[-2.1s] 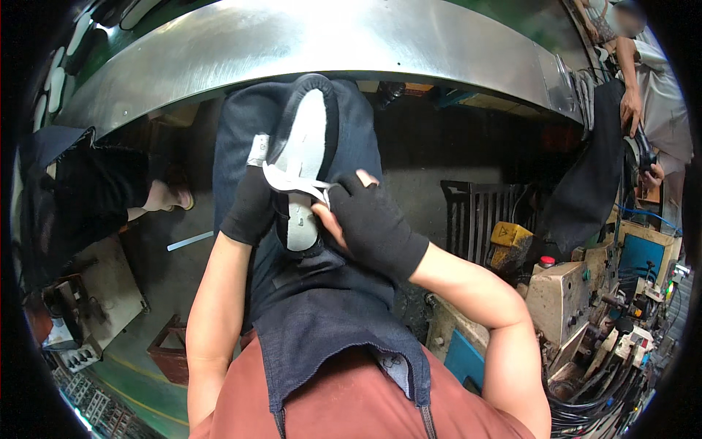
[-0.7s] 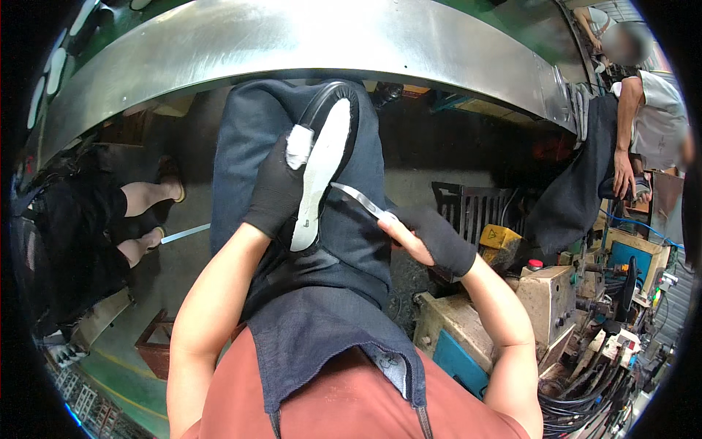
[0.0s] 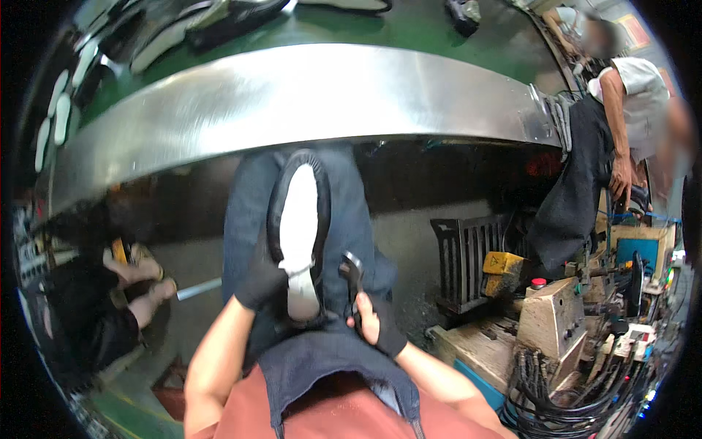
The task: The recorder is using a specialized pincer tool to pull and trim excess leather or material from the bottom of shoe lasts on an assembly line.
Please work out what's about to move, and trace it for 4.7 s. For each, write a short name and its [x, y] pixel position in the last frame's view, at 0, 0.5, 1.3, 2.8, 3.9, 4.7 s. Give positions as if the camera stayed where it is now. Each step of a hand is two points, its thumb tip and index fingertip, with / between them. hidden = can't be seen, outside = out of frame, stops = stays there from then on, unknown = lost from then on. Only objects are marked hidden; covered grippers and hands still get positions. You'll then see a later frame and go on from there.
metal lasting pincers: [353, 283] [340, 216] [331, 221] [297, 268] [310, 308] [320, 330]
black leather shoe on last: [299, 233] [407, 21] [469, 31] stops
black leather shoe on last: [346, 4] [346, 4] [356, 0] [280, 256] [265, 272] [256, 280]
left hand: [310, 263]/[286, 220] [416, 4]/[413, 6] [344, 13]/outside [232, 206]/[286, 206] [254, 260]/[266, 239] [254, 296]/[272, 258]
right hand: [359, 294]/[354, 311] [351, 217]/[336, 238] [342, 221]/[332, 257] [312, 275]/[285, 278] [308, 321]/[301, 314] [319, 342]/[311, 329]

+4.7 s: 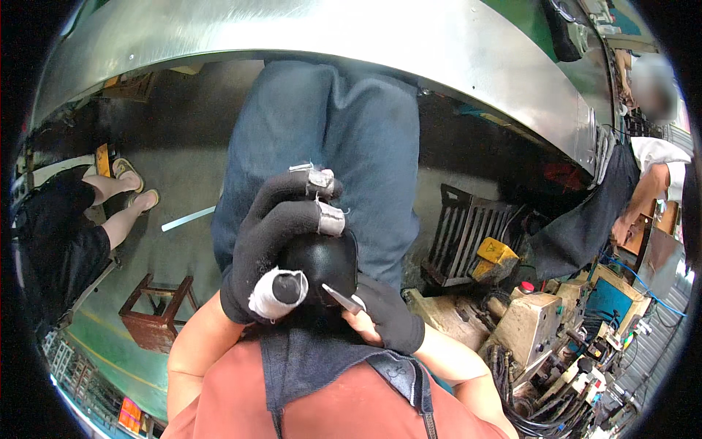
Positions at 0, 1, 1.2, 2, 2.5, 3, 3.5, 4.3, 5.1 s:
metal lasting pincers: [346, 301] [365, 260] [380, 190] [381, 179] [347, 217] [378, 225] [377, 204] [348, 208] [355, 199]
black leather shoe on last: [320, 263] [326, 211] [350, 161] [347, 151] [337, 142] [343, 152] [347, 163] [336, 158] [319, 159]
left hand: [311, 287]/[331, 221] [268, 186]/[314, 162] [336, 178]/[318, 144] [349, 167]/[323, 126] [342, 195]/[321, 149] [335, 211]/[314, 183] [337, 239]/[299, 182] [338, 226]/[301, 175] [306, 190]/[302, 158]
right hand: [342, 316]/[334, 297] [352, 299]/[358, 285] [389, 180]/[368, 206] [394, 196]/[412, 187] [379, 244]/[389, 220] [393, 250]/[398, 256] [384, 226]/[387, 227] [374, 221]/[399, 222] [370, 225]/[386, 222]

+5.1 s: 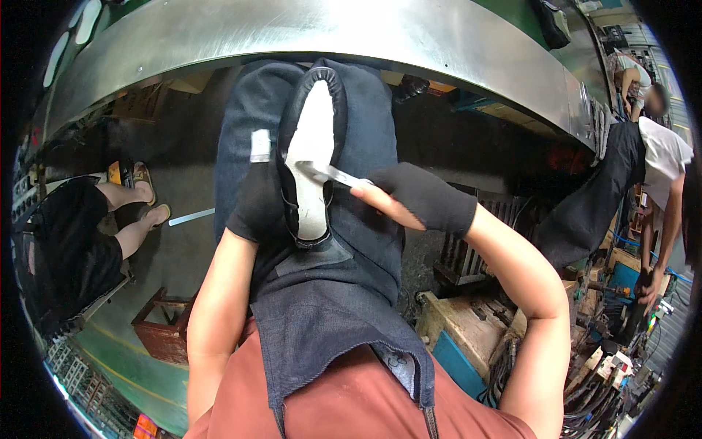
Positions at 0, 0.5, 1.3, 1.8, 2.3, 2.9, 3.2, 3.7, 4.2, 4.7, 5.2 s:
metal lasting pincers: [338, 177] [369, 171] [361, 206] [370, 222] [366, 157] [354, 152] [365, 155] [371, 158] [400, 181] [449, 105] [432, 126]
black leather shoe on last: [311, 156] [322, 156] [328, 158] [316, 164] outside outside stops
black leather shoe on last: hidden hidden hidden hidden outside outside outside outside [283, 227] [307, 169] [311, 168]
left hand: [294, 176]/[289, 148] [302, 161]/[310, 149] [310, 164]/[301, 144] [332, 199]/[303, 142] outside outside outside outside [317, 154]/[326, 110] [333, 38]/[345, 62] [343, 38]/[352, 63]
right hand: [352, 197]/[372, 200] [392, 186]/[413, 171] [381, 232]/[390, 230] [378, 238]/[359, 262] [378, 166]/[355, 186] [371, 155]/[344, 177] [376, 151]/[348, 180] [384, 158]/[361, 190] [413, 202]/[375, 217] [348, 140]/[320, 152] [353, 142]/[327, 147]

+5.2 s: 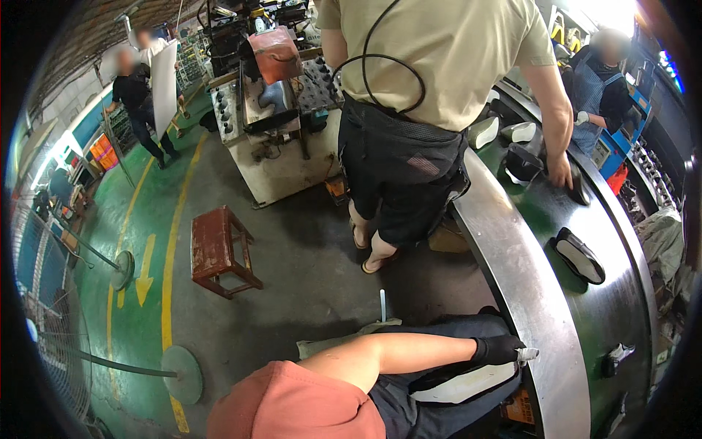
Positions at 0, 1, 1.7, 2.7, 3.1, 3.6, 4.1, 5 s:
metal lasting pincers: [511, 418] [480, 421] [476, 390] [473, 402] [472, 407] [474, 408] [473, 426] [453, 418]
black leather shoe on last: [466, 383] [467, 387] [502, 393] [437, 419] [484, 387] [473, 393] [492, 397] [474, 390]
left hand: [534, 354]/[522, 365] [520, 365]/[517, 365] [524, 358]/[512, 374] [441, 399]/[454, 392] [470, 372]/[480, 361] [443, 385]/[463, 369] [472, 396]/[489, 371] [435, 407]/[442, 376]
right hand: [479, 392]/[464, 380] [472, 419]/[465, 407] [464, 399]/[451, 398] outside [471, 411]/[445, 414] [469, 417]/[460, 424] [475, 431]/outside [447, 437]/[442, 437]

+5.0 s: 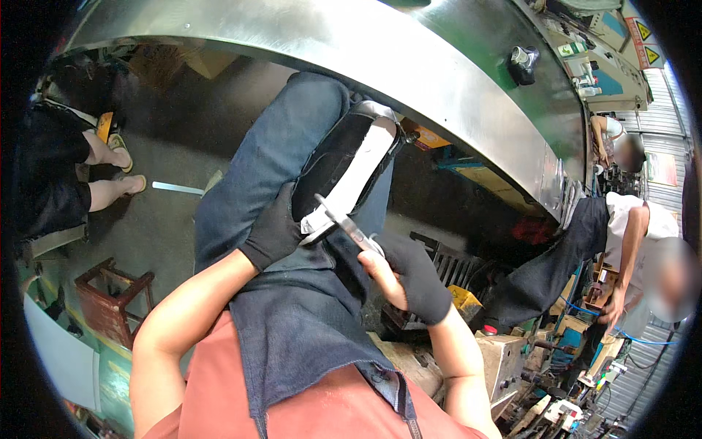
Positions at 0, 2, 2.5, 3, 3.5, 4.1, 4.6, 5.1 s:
metal lasting pincers: [349, 228] [343, 198] [383, 194] [388, 220] [360, 191] [376, 219] [356, 182] [384, 185]
black leather shoe on last: [346, 170] [315, 167] [326, 171] [322, 175] [324, 175] [413, 74] [510, 53] [510, 53]
left hand: [325, 223]/[300, 182] [302, 132]/[331, 148] [325, 173]/[318, 149] [322, 176]/[318, 146] [332, 209]/[327, 142] [456, 57]/[456, 56] outside outside
right hand: [363, 260]/[365, 256] [359, 218]/[357, 230] [398, 216]/[411, 207] [402, 237]/[408, 242] [373, 216]/[382, 224] [381, 231]/[343, 245] [368, 181]/[339, 191] [397, 181]/[377, 206]

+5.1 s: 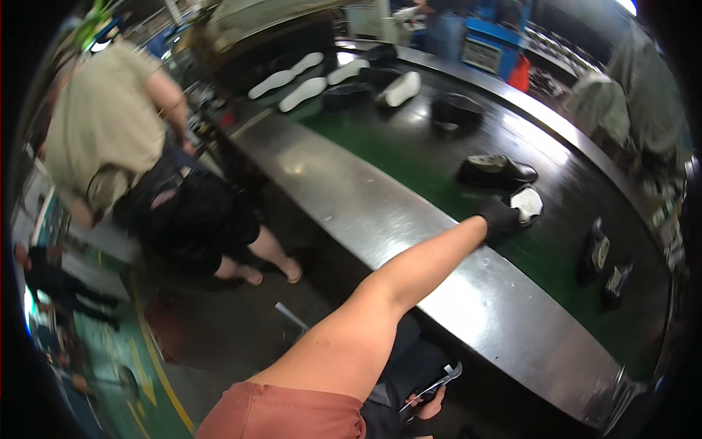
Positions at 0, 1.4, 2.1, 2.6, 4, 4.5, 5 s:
metal lasting pincers: [435, 386] [373, 381] [384, 387] [387, 366] [406, 383] [400, 390] [424, 419]
black leather shoe on last: [523, 207] [364, 390] [374, 395] [370, 392] [380, 385] [382, 393] [406, 394]
left hand: [509, 219]/[500, 204] [390, 322]/[405, 341] [402, 353]/[411, 341] [395, 323]/[417, 334] [383, 368]/[386, 341] [357, 388]/[376, 366] [403, 386]/[406, 358]
right hand: [447, 386]/[422, 400] [386, 390]/[361, 381] [381, 402]/[370, 390] [373, 379]/[359, 384] [414, 384]/[387, 391] [400, 405]/[410, 413] [422, 429]/outside

